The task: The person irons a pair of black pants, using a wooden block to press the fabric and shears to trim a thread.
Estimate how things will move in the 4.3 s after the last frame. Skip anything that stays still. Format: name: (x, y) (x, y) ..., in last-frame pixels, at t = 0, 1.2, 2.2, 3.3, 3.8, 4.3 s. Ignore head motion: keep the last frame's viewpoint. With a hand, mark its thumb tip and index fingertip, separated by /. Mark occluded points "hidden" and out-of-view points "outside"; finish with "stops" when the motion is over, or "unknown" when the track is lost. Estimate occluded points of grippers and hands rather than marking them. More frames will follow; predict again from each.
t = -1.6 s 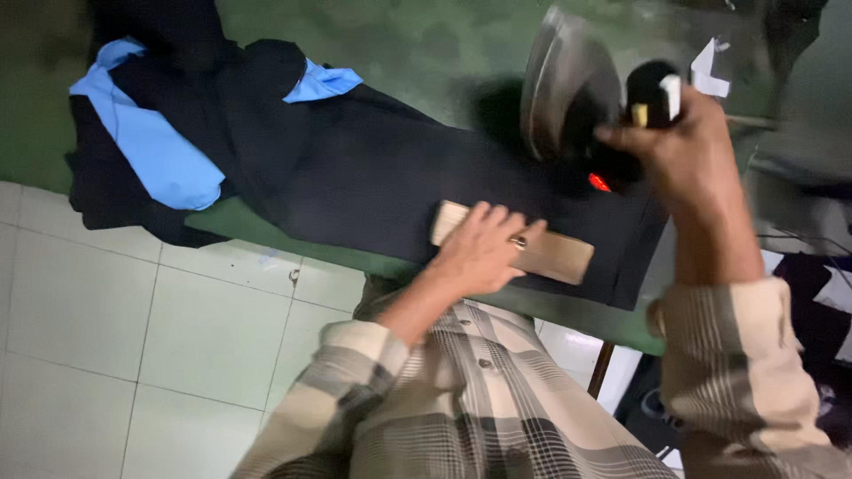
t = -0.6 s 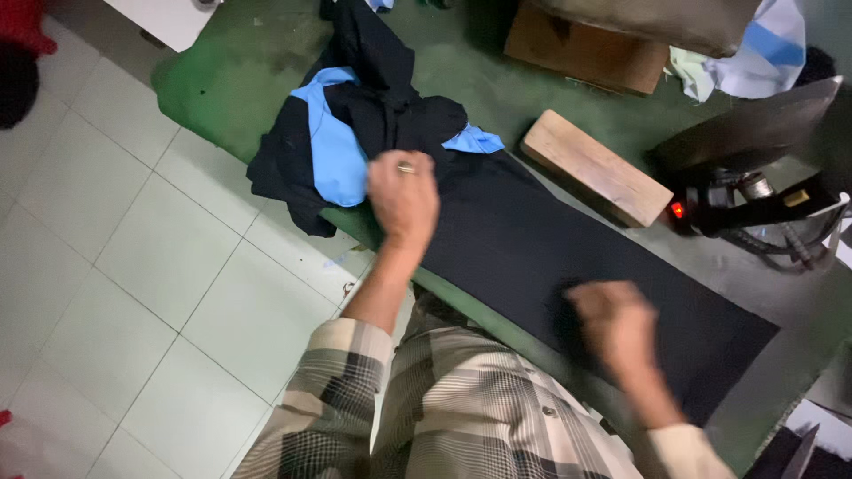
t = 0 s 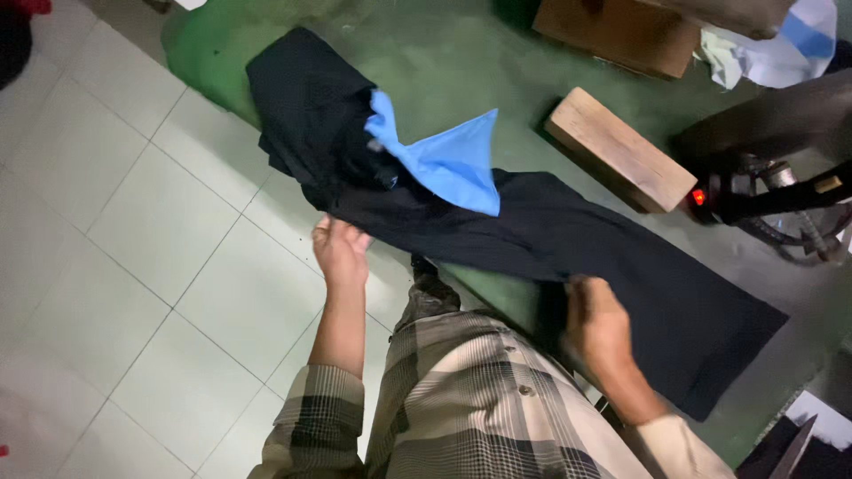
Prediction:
black pants with blue pockets: (486, 226) (541, 54) (514, 190) (517, 180) stops
right hand: (571, 296)/(571, 291) (721, 318)/(710, 308) (601, 347)/(608, 347) (541, 288)/(543, 272) (500, 236)/(500, 226) (492, 197)/(488, 166)

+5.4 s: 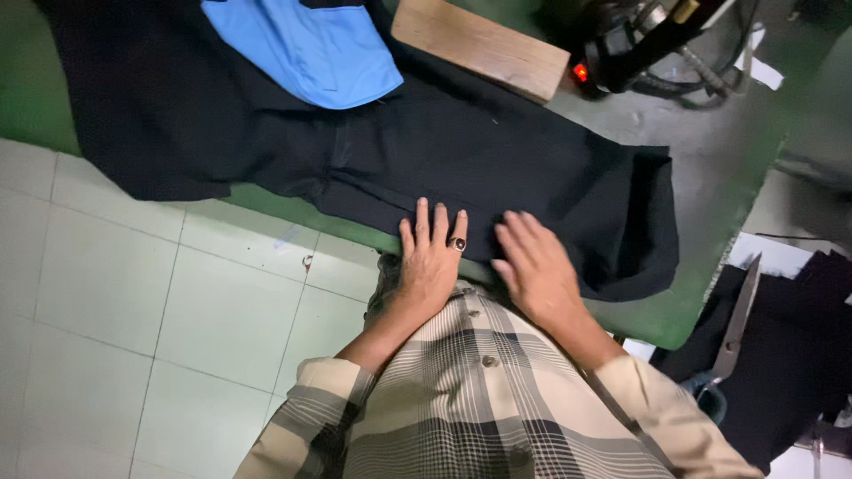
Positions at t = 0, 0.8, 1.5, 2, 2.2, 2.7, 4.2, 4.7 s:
steam iron with black handle: (626, 33) (628, 26) (539, 249) (502, 225) (538, 237) (477, 219) (468, 233) (406, 200)
left hand: (451, 241)/(467, 213) (458, 249)/(483, 219) (429, 236)/(434, 201) (401, 180)/(425, 146) (390, 185)/(413, 135) (389, 204)/(401, 144) (399, 244)/(370, 219) (388, 246)/(364, 227)
right hand: (497, 262)/(503, 226) (631, 50)/(665, 33) (511, 252)/(551, 240) (473, 227)/(514, 217) (511, 245)/(552, 232) (445, 214)/(483, 207) (447, 234)/(489, 214) (369, 193)/(414, 175)

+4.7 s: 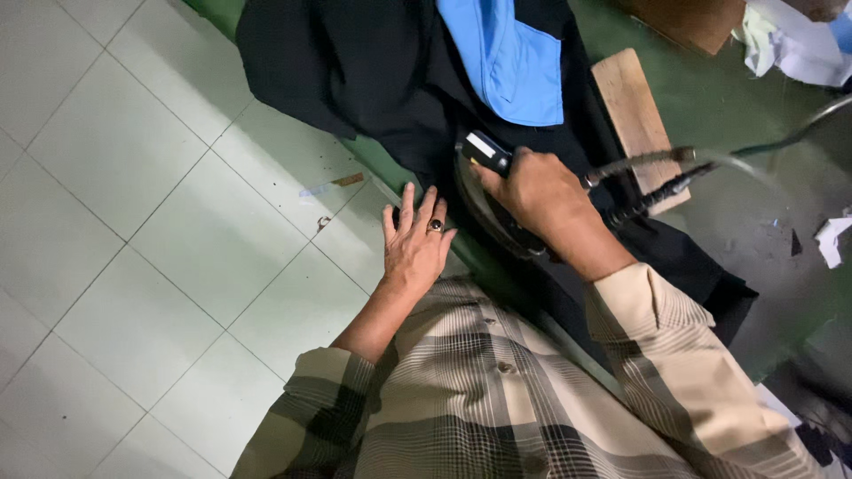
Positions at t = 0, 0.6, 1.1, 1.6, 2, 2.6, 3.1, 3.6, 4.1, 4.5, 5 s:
black pants with blue pockets: (486, 146) (486, 146) (486, 146) (486, 146) (486, 146) (486, 146) (486, 146) (486, 146) (486, 146) (486, 146) (620, 198)
steam iron with black handle: (506, 197) (546, 224) (563, 256) (644, 341) (644, 307) (665, 311) (712, 340) (705, 353) outside outside outside
light wooden pressing block: (640, 130) (640, 130) (640, 130) (640, 130) (640, 130) (640, 130) (755, 177) (819, 163) (632, 252) (707, 316) (740, 114)
left hand: (455, 230)/(443, 203) (556, 325)/(565, 320) (549, 336)/(541, 339) (537, 273)/(531, 219) (546, 277)/(543, 231) (694, 211)/(757, 182) (729, 214)/(753, 150) (767, 189)/(831, 137) (613, 288)/(643, 262) (673, 341)/(709, 324) (702, 153)/(761, 142)
right hand: (480, 174)/(519, 179) (522, 222)/(556, 212) (533, 250)/(570, 254) (618, 320)/(651, 341) (613, 287)/(634, 304) (634, 316)/(653, 303) (699, 339)/(713, 344) (703, 359)/(708, 350) outside outside (803, 317)/(812, 302)

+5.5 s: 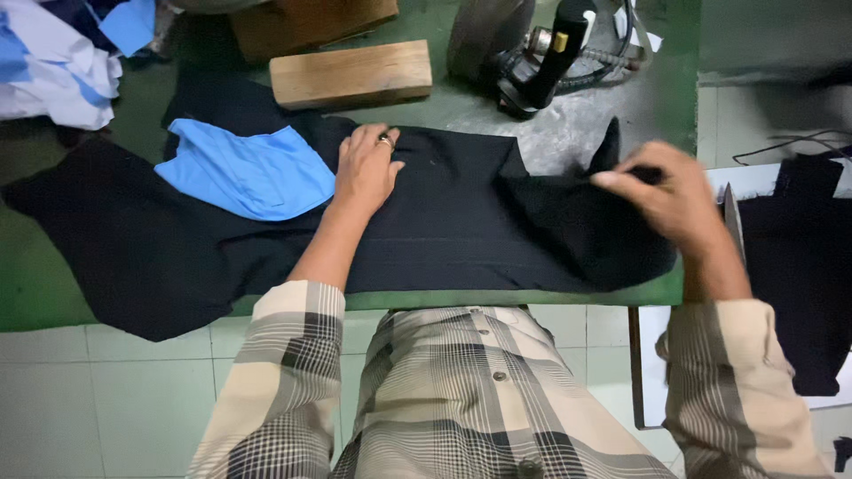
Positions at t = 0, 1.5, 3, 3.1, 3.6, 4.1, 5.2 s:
black pants with blue pockets: (326, 220) (283, 200) (240, 124) (243, 169) (260, 208) (271, 209) (271, 209)
left hand: (402, 168)/(397, 139) (177, 230)/(176, 231) (150, 178)/(160, 170) (251, 224)/(258, 244) (393, 255)/(368, 238) (493, 265)/(498, 230) (611, 301)/(628, 293)
right hand: (600, 181)/(613, 175) (563, 217)/(571, 219) (562, 200)/(569, 222) (561, 213)/(570, 236) (544, 249)/(551, 249) (595, 234)/(595, 238) (674, 280)/(679, 278)

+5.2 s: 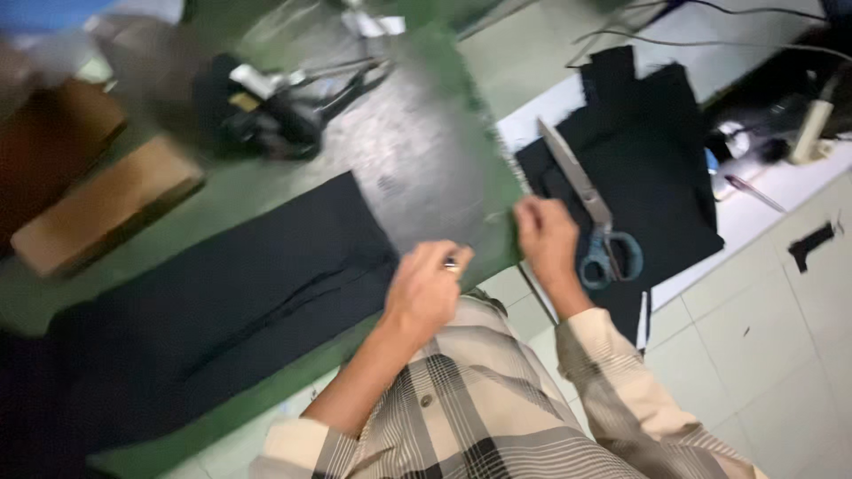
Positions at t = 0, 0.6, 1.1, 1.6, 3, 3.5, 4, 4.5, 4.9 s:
tailor's shears with blue handles: (595, 209) (624, 132) (518, 264) (445, 311) (455, 291) (457, 280) (452, 257) (595, 176) (618, 179)
left hand: (452, 270)/(464, 253) (521, 247)/(551, 208) (443, 261)/(437, 267) (365, 232)/(359, 228) (406, 348)/(405, 348) (350, 264)/(345, 252) (415, 262)/(395, 265) (516, 261)/(537, 220) (514, 238)/(552, 213)
right hand: (512, 208)/(517, 202) (608, 149)/(612, 136) (510, 237)/(506, 246) (393, 271)/(407, 290) (420, 210)/(423, 239) (440, 193)/(432, 224) (427, 173)/(428, 198) (543, 141)/(567, 105) (565, 126)/(592, 100)

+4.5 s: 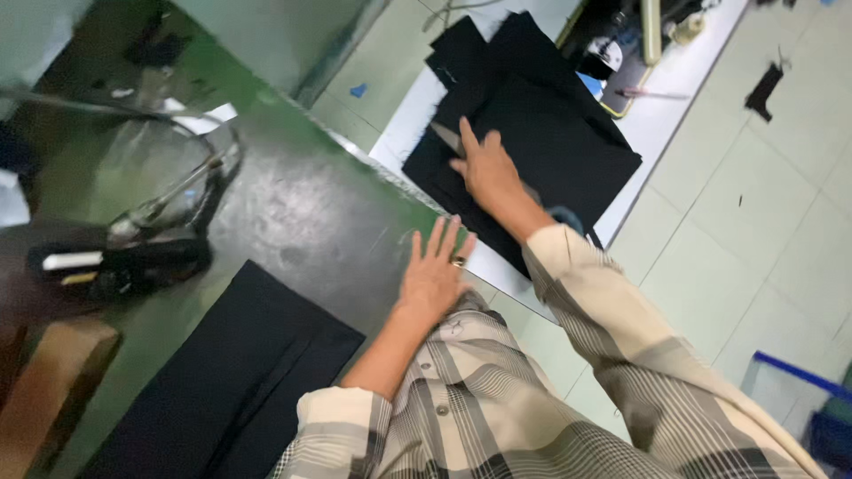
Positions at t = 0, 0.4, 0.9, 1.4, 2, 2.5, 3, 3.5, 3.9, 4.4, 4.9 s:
steam iron with black handle: (100, 273) (100, 273) (100, 273) (100, 273) (100, 273) (100, 273) (100, 273) (107, 251) (309, 326) (330, 321) (353, 328)
tailor's shears with blue handles: (513, 182) (544, 172) (539, 164) stops
left hand: (468, 287)/(475, 240) (461, 264)/(486, 230) (375, 326)/(369, 308) (301, 382)/(249, 375) (296, 368)/(257, 359) (302, 361)/(263, 354) (300, 363)/(262, 354) (333, 337)/(292, 322) (291, 312)/(285, 304) (280, 235)/(285, 225) (273, 215)/(267, 211)
right hand: (456, 164)/(466, 122) (478, 138)/(495, 104) (367, 283)/(361, 273) (308, 352)/(287, 337) (272, 341)/(272, 340) (278, 351)/(278, 349) (297, 333)/(311, 336) (115, 244)/(108, 221) (277, 323)/(322, 293) (285, 304)/(341, 296) (312, 325)/(362, 315)

